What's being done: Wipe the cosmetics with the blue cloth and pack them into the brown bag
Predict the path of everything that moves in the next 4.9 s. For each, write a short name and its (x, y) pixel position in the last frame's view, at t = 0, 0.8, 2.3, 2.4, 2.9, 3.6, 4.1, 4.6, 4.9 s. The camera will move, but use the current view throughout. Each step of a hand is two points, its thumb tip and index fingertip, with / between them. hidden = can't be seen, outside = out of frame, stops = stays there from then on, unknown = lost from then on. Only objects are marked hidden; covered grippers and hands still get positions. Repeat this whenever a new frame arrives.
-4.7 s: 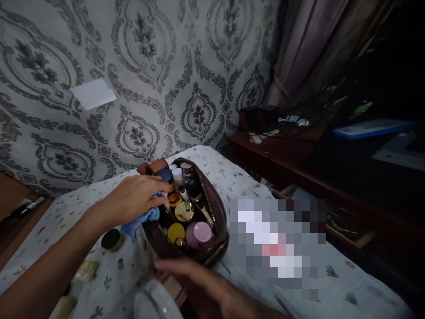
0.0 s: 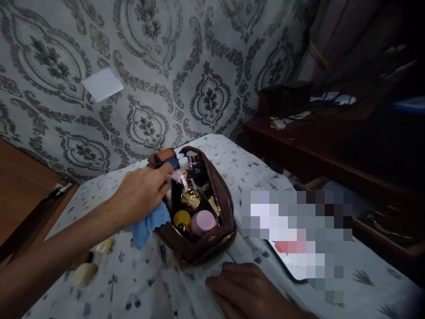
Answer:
blue cloth: (149, 225) (130, 262) (118, 264) (120, 266) (118, 267) (113, 282) (114, 294) (117, 291) (116, 288)
pale green jar with dark lid: (124, 222) (124, 222) (152, 256) (154, 256) (155, 254) (157, 251) (152, 251) (150, 248) (152, 247)
left hand: (166, 181)/(169, 173) (121, 261)/(130, 260) (119, 266)/(124, 261) (118, 267)/(124, 271) (119, 268)/(124, 261) (118, 292)/(127, 285) (116, 268)/(115, 285) (119, 273)/(128, 275) (116, 274)/(127, 272)

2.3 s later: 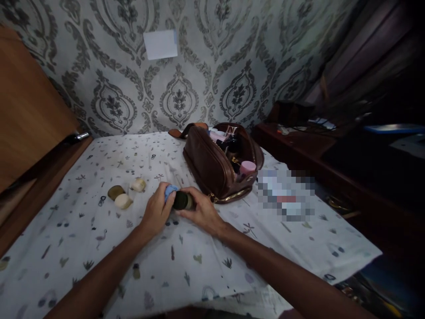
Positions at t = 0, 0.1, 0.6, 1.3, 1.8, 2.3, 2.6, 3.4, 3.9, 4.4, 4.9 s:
blue cloth: (170, 192) (173, 193) (171, 194) (174, 199) (171, 209) (172, 208) (173, 205) (179, 207) (173, 207) (175, 199) (180, 204)
pale green jar with dark lid: (183, 200) (183, 201) (182, 201) (186, 199) (186, 197) (186, 194) (185, 194) (191, 207) (186, 203) (188, 198) (186, 197)
left hand: (173, 192)/(173, 192) (174, 192)/(173, 199) (173, 194)/(174, 191) (180, 205)/(185, 203) (176, 191)/(168, 205) (179, 194)/(176, 203) (179, 193)/(177, 199) (180, 204)/(189, 199) (174, 191)/(180, 192) (187, 208)/(181, 196) (183, 209)/(188, 192)
right hand: (175, 212)/(178, 195) (175, 211)/(179, 195) (179, 211)/(177, 188) (180, 211)/(183, 196) (179, 210)/(186, 192) (185, 202)/(183, 179) (183, 203)/(184, 180) (180, 218)/(179, 195) (179, 217)/(180, 194) (185, 202)/(181, 188) (187, 199)/(186, 198)

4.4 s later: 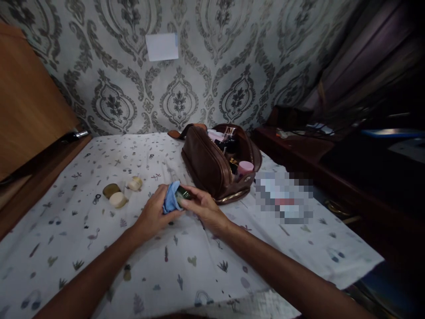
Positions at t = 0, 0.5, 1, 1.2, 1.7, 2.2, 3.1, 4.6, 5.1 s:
blue cloth: (171, 198) (176, 202) (170, 196) (173, 206) (177, 204) (182, 202) hidden (176, 206) (117, 199)
pale green jar with dark lid: (183, 196) (181, 195) (180, 194) (178, 195) (181, 203) (200, 187) (244, 144) hidden hidden
left hand: (183, 207)/(178, 194) (179, 207)/(184, 190) (181, 204)/(179, 195) (177, 199)/(180, 197) unknown
right hand: (181, 200)/(177, 186) (183, 196)/(182, 196) (182, 204)/(180, 188) (181, 210)/(179, 189) (181, 213)/(175, 194) (200, 198)/(196, 176) (244, 151)/(242, 139) (236, 156)/(226, 160) (176, 205)/(175, 210)

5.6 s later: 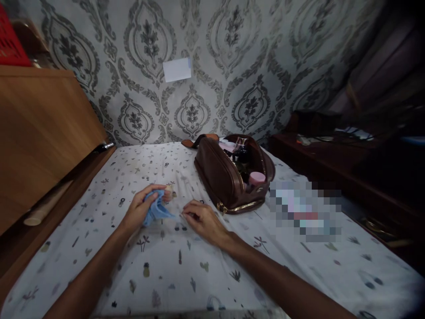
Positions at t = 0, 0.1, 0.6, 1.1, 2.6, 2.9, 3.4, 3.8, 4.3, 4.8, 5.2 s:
blue cloth: (157, 208) (150, 202) (162, 205) (160, 207) (167, 208) (179, 214) (177, 219) (176, 228) (170, 225) (174, 224) (176, 231)
amber jar with black lid: (136, 196) (136, 196) (136, 196) (136, 196) (182, 214) (190, 216) (187, 221) (186, 223) (181, 224) (185, 216) (185, 219)
small cream jar: (161, 212) (166, 213) (175, 220) (185, 204) (187, 199) stops
left hand: (158, 191)/(163, 187) (151, 185)/(155, 183) (163, 194)/(165, 194) (164, 196)/(164, 196) (167, 204)/(167, 198) (176, 218)/(182, 211) (180, 229)/(189, 216) (183, 231)/(183, 216) (176, 212)/(171, 221) (180, 228)/(185, 205) (185, 228)/(183, 212)
right hand: (185, 215)/(181, 218) (187, 214)/(183, 218) (179, 232)/(172, 216) (187, 210)/(186, 201) (178, 225)/(178, 209) (178, 224)/(181, 212) (179, 230)/(181, 197) (178, 234)/(180, 196) (177, 235)/(176, 201) (181, 227)/(185, 194) (181, 229)/(181, 198)

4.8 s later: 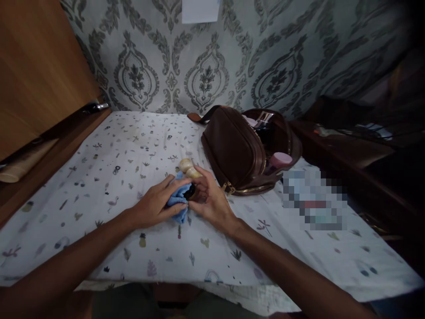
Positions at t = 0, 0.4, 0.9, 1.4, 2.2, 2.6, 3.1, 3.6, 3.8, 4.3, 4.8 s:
blue cloth: (178, 198) (179, 205) (175, 205) (175, 207) (173, 198) (171, 196) (172, 196) (168, 193) (168, 191) (157, 187) (181, 193)
amber jar with black lid: (190, 191) (190, 195) (188, 195) (187, 198) (186, 194) (186, 194) (187, 196) (182, 196) (184, 192) (186, 193) (195, 191)
left hand: (184, 203)/(192, 180) (189, 203)/(188, 187) (183, 204)/(191, 187) (184, 207)/(191, 189) (183, 199)/(185, 180) (182, 191)/(181, 180) (180, 184)/(175, 184) (177, 184)/(173, 181) (176, 184)/(173, 178) (162, 170)/(163, 168) (190, 198)/(186, 176)
right hand: (184, 202)/(192, 167) (184, 204)/(187, 172) (183, 210)/(185, 172) (190, 194)/(181, 176) (190, 194)/(181, 177) (184, 205)/(185, 171) (184, 209)/(177, 189) (185, 207)/(177, 190) (186, 202)/(179, 185) (183, 204)/(182, 189) (182, 206)/(183, 176)

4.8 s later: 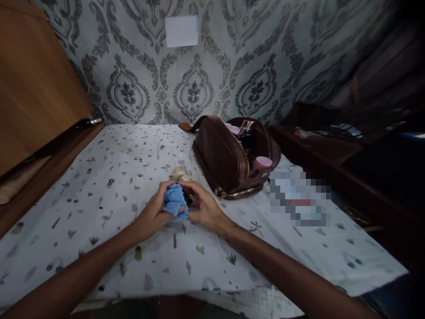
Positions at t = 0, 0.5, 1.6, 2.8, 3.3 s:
blue cloth: (175, 202) (166, 202) (227, 171) (236, 161) (236, 160)
amber jar with black lid: (187, 198) (179, 200) (268, 155) hidden hidden
left hand: (183, 206)/(179, 185) (174, 189)/(176, 190) (230, 162)/(229, 151) (244, 174)/(259, 173) (245, 175)/(256, 175)
right hand: (176, 214)/(175, 185) (174, 216)/(177, 190) (267, 167)/(265, 141) (253, 162)/(249, 162) (252, 160)/(243, 160)

